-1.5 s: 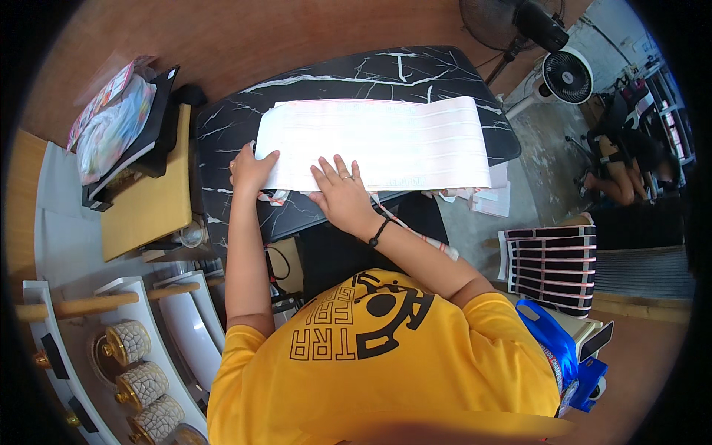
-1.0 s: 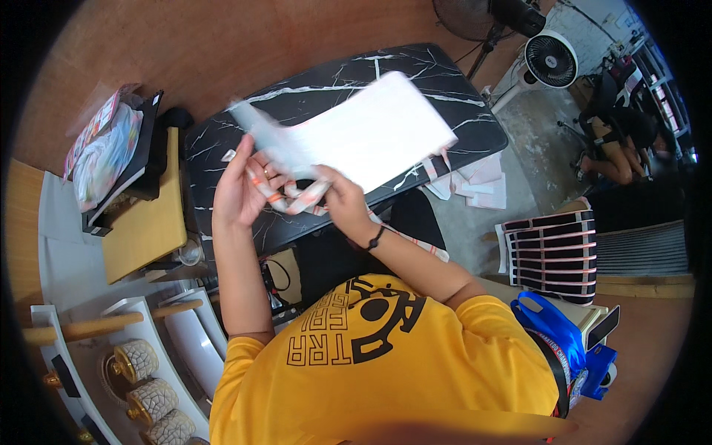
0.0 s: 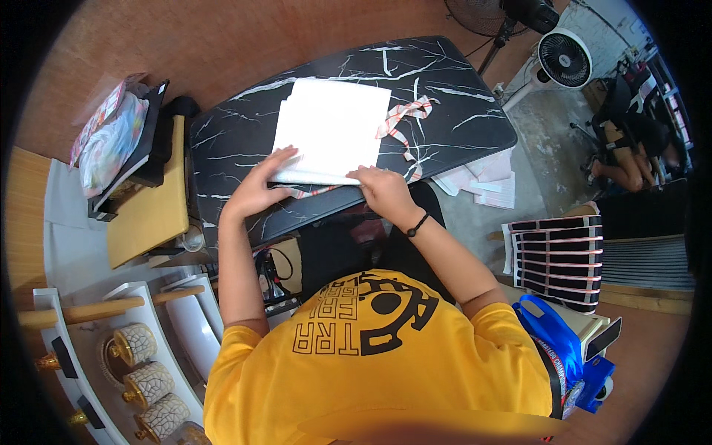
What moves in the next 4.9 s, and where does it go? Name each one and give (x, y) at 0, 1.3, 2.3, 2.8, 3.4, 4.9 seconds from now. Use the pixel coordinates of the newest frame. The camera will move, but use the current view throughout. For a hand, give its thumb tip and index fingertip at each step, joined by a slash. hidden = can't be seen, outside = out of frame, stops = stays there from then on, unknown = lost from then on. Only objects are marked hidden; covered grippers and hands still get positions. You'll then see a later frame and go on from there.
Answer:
white paper sheet: (332, 131) (326, 143) (468, 181) (483, 154) stops
red and white paper strips: (403, 115) (391, 120) (476, 201) hidden hidden hidden
left hand: (290, 188)/(290, 146) (328, 164)/(316, 139) (316, 183)/(304, 159) (315, 177)/(300, 155) (315, 173)/(299, 151) (494, 247)/(485, 207)
right hand: (357, 182)/(352, 167) (355, 159)/(354, 149) (483, 198)/(478, 198) (430, 232)/(438, 231) (572, 222)/(584, 223) (607, 260)/(614, 240)

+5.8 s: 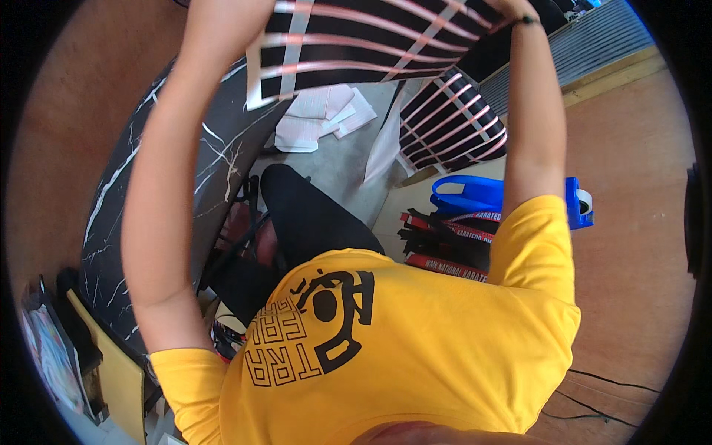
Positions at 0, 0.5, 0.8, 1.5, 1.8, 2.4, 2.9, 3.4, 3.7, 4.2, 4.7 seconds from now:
long sheet with black lanyard strips: (373, 39) (372, 46) (364, 25) (141, 119) (200, 199) (208, 204) (211, 199) (210, 203) (210, 204) (211, 205) (215, 210)
right hand: (453, 11)/(452, 9) outside (324, 184)/(369, 71) (313, 66)/(312, 46) (292, 110)/(281, 103) (138, 291)/(134, 290) (145, 332)/(138, 324) (148, 333)/(144, 326) stops

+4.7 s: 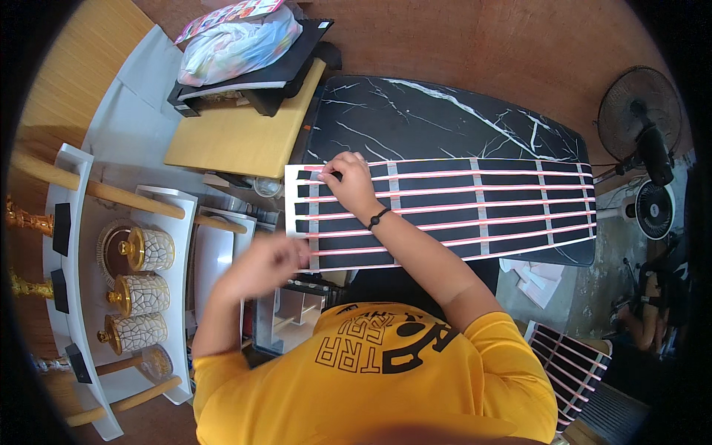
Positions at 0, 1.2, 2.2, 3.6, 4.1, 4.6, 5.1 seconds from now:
left hand: (293, 260)/(294, 258) (337, 356)/(334, 350) (343, 357)/(339, 350) (315, 184)/(304, 167) (320, 187)/(304, 183) (322, 190)/(313, 184) (309, 185)/(305, 180)

